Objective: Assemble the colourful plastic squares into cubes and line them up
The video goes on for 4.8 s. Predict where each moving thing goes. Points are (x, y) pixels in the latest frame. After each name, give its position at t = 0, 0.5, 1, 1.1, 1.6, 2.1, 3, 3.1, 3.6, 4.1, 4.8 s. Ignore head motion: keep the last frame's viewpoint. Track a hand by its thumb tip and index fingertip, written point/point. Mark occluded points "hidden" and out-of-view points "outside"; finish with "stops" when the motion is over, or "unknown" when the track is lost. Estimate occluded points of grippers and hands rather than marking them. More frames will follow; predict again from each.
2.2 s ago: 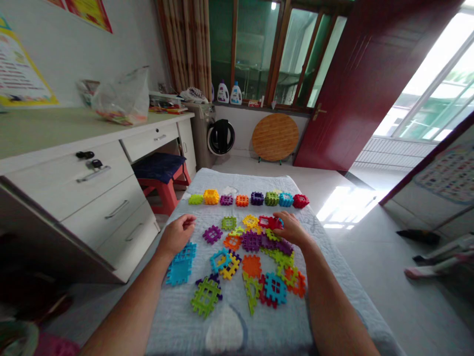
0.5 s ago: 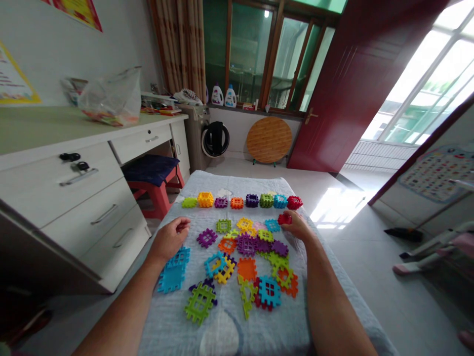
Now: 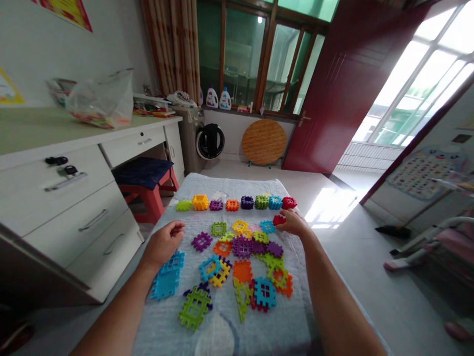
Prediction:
red plastic square: (279, 220) (289, 203) (289, 198) (288, 199) (287, 199) (291, 200) stops
blue plastic square: (267, 226) (267, 226) (267, 226) (267, 226) (267, 226) (267, 226) (274, 226) (275, 226) (275, 197) stops
left hand: (184, 231)/(185, 226) (184, 231)/(185, 227) (185, 231)/(185, 228) (185, 231)/(185, 227) (185, 231)/(184, 227) (185, 231)/(184, 227) (185, 232)/(184, 227) (185, 232)/(185, 227) (183, 231)/(184, 226) (183, 232)/(184, 226) (171, 271)/(175, 257)
right hand: (277, 226)/(279, 216) (290, 211)/(288, 200) (294, 204)/(287, 196) (294, 204)/(287, 197) (292, 206)/(285, 193) (269, 228)/(260, 220) (276, 234)/(269, 223) (277, 233)/(270, 222) (278, 200)/(271, 195) (277, 202)/(271, 193) (242, 245)/(239, 233)

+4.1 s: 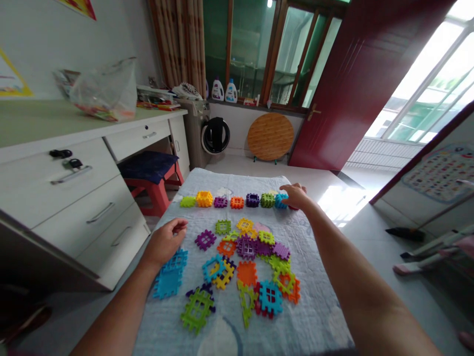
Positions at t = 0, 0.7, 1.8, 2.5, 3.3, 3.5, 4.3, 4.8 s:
blue plastic square: hidden (175, 261) (197, 242) (197, 242) (198, 241) (198, 241) (226, 227) (222, 228)
blue plastic square: (168, 282) (168, 282) (177, 259) (174, 251) (196, 238) (197, 239) (226, 225) (222, 226)
left hand: (186, 230)/(188, 223) (174, 271)/(179, 256) (178, 268)/(185, 248) (169, 264)/(174, 251) (195, 250)/(203, 232) (194, 253)/(206, 231) (223, 238)/(230, 216) (196, 224)/(200, 211)
right hand: (285, 200)/(279, 191) (247, 246)/(245, 234) (260, 236)/(256, 230) (261, 236)/(257, 230) (264, 234)/(261, 228) (265, 234)/(261, 229) (262, 234)/(257, 228) (222, 238)/(221, 220)

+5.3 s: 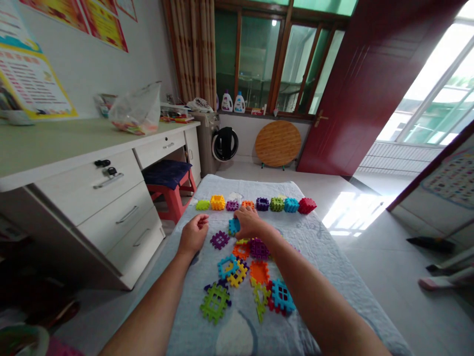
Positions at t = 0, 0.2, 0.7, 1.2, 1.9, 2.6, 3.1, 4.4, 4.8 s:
blue plastic square: (234, 227) (267, 200) (292, 200) (292, 201) hidden hidden hidden hidden hidden
blue plastic square: (234, 225) (267, 198) (292, 199) stops
lime green plastic square: hidden (276, 239) (276, 239) (276, 239) (279, 229) stops
solid purple plastic square: hidden hidden hidden hidden hidden (272, 244) (250, 248) (231, 249) (230, 249)
purple window plastic square: (258, 249) (258, 249) (258, 249) (258, 249) (258, 249) (258, 249) (247, 252) (223, 255) (223, 255)
left hand: (208, 223)/(209, 217) (208, 223)/(208, 217) (209, 221)/(209, 217) (210, 221)/(209, 217) (216, 227)/(216, 222) (216, 228)/(216, 224) (216, 228)/(217, 223) (224, 235)/(225, 229) (236, 261)/(239, 241)
right hand: (237, 236)/(235, 219) (267, 208)/(266, 195) (296, 205)/(290, 195) (294, 205)/(290, 190) (283, 235)/(279, 225) (273, 252)/(270, 240) (259, 243)/(254, 235) (290, 229)/(285, 223) (284, 235)/(282, 224)

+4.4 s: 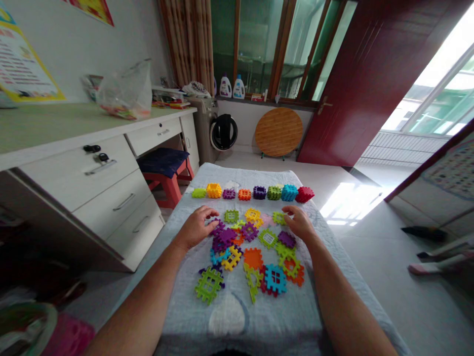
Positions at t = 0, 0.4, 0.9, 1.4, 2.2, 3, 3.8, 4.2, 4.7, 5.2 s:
lime green plastic square: (279, 218) (279, 217) (278, 221) (268, 226) (281, 214) (281, 217) (275, 216) (276, 217) (263, 221) (199, 195)
purple plastic square: (216, 227) (216, 226) (215, 223) (214, 221) (215, 220) (208, 219) stops
left hand: (219, 222)/(220, 217) (230, 247)/(234, 228) (225, 238)/(234, 223) (215, 225)/(215, 215) (209, 228)/(215, 216) (204, 225)/(210, 211) (203, 225)/(211, 211) (243, 223)/(250, 211) (262, 231)/(262, 218) (198, 205)/(198, 193)
right hand: (286, 217)/(282, 211) (280, 223)/(278, 212) (269, 232)/(274, 226) (270, 226)/(274, 224) (280, 219)/(281, 209) (279, 222)/(277, 209) (274, 225)/(274, 206) (274, 222)/(275, 202) (263, 231)/(262, 203) (283, 214)/(285, 200)

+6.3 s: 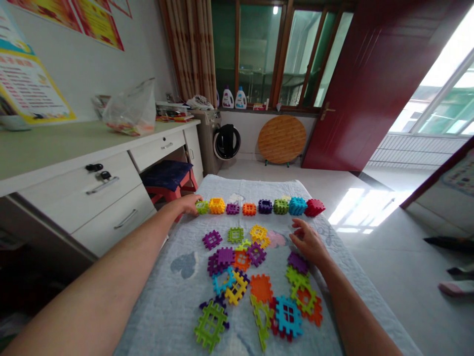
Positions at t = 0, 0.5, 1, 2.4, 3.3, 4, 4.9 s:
purple plastic square: (212, 239) (212, 239) (212, 239) (219, 249) (202, 243) (215, 254) (214, 249)
solid purple plastic square: (225, 255) (225, 255) (225, 255) (220, 252) (202, 246) (216, 256) (215, 252)
left hand: (195, 214)/(203, 203) (196, 212)/(201, 194) (209, 251)/(219, 239) (220, 263)/(226, 233) (202, 255)/(206, 239) (214, 274)/(222, 249) (213, 264)/(222, 245)

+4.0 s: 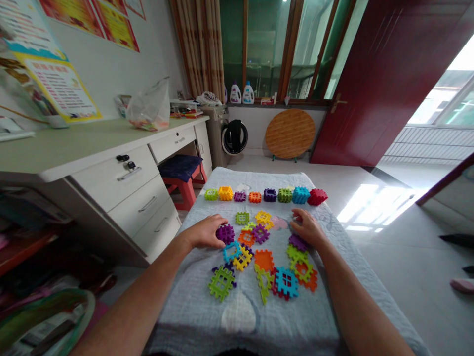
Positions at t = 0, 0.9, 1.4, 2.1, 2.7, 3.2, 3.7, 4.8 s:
purple plastic square: (224, 232) (223, 229) (221, 231) (225, 233) (228, 232) (228, 232) (227, 232) (241, 195)
solid purple plastic square: (225, 234) (224, 231) (222, 233) (226, 235) (229, 234) (228, 234) (227, 235) (241, 197)
left hand: (223, 246)/(230, 228) (223, 239)/(230, 225) (216, 242)/(225, 230) (224, 245)/(228, 234) (229, 243)/(228, 235) (226, 242)/(229, 233) (221, 246)/(225, 220) (214, 227)/(215, 216)
right hand: (292, 222)/(291, 211) (292, 222)/(290, 212) (292, 223)/(290, 212) (292, 223)/(291, 212) (292, 223)/(290, 212) (292, 223)/(290, 212) (245, 233)/(241, 218) (244, 204)/(244, 192)

